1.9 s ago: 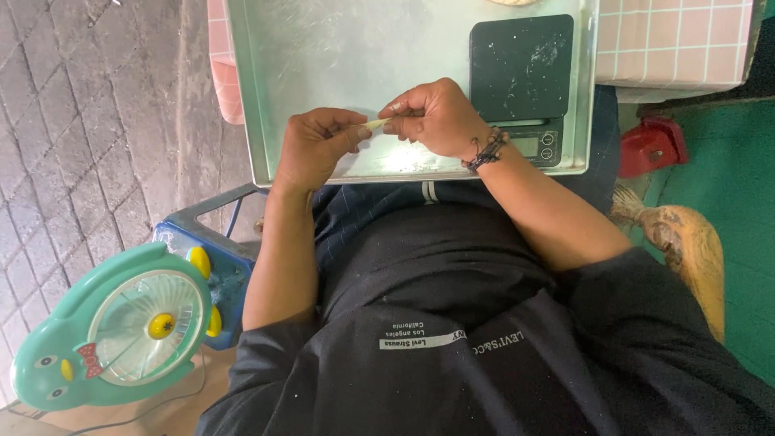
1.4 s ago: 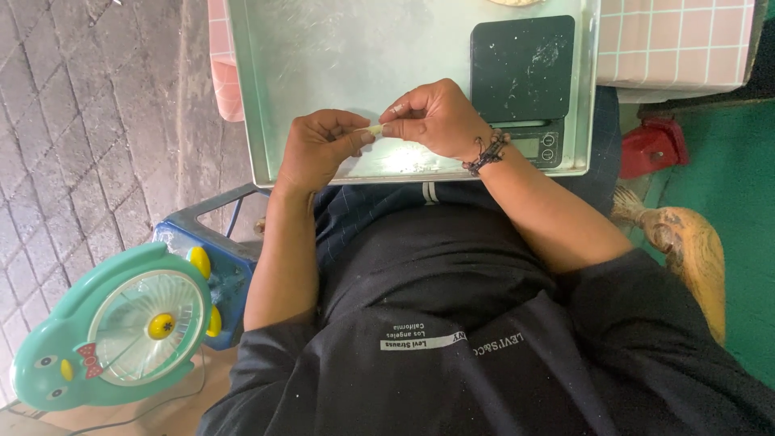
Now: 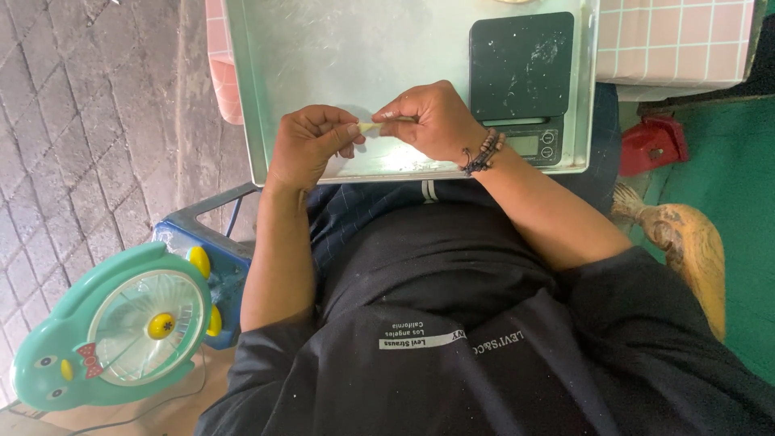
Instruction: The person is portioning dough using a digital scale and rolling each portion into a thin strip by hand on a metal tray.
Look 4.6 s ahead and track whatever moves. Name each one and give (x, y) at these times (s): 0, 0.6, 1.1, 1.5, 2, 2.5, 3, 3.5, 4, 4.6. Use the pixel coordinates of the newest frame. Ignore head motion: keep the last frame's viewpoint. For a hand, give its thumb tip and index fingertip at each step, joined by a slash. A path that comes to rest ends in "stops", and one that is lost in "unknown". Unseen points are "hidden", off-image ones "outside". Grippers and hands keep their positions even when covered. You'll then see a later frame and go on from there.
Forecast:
left hand: (359, 129)/(357, 122) (360, 126)/(360, 126) (364, 127)/(366, 129) (363, 127)/(364, 128) (366, 137)/(362, 129) (369, 141)/(368, 134) (371, 145)/(366, 129) (370, 145)/(364, 128) (373, 142)/(367, 127) (382, 133)/(380, 125)
right hand: (379, 127)/(375, 117) (374, 143)/(371, 115) (372, 142)/(369, 120) (376, 134)/(372, 122) (379, 135)/(375, 125) (377, 137)/(374, 128) (377, 141)/(373, 125) (372, 142)/(364, 118) (374, 131)/(372, 125) (378, 130)/(378, 115)

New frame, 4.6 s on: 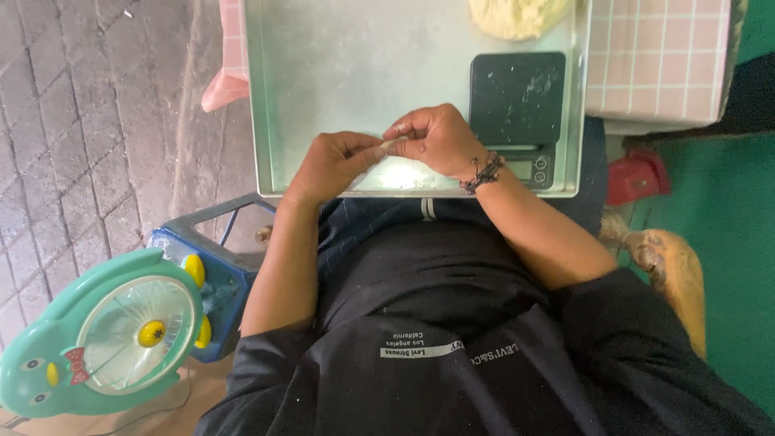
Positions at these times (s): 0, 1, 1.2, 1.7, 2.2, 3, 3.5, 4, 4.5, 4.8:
small pale dough strip: (389, 144) (383, 141) (380, 140) (381, 139) (381, 134) (387, 132) stops
left hand: (387, 151)/(385, 144) (378, 152)/(378, 140) (378, 148)/(378, 133) (377, 147)/(377, 134) (373, 143)/(372, 131) (379, 135)/(381, 125) (383, 141)/(382, 127) stops
right hand: (383, 149)/(384, 135) (388, 143)/(388, 128) (383, 146)/(380, 128) (384, 144)/(383, 128) (388, 138)/(386, 121) (387, 144)/(382, 120) (391, 133)/(387, 121) (395, 129)/(394, 119) (389, 138)/(387, 120) (394, 133)/(392, 119)

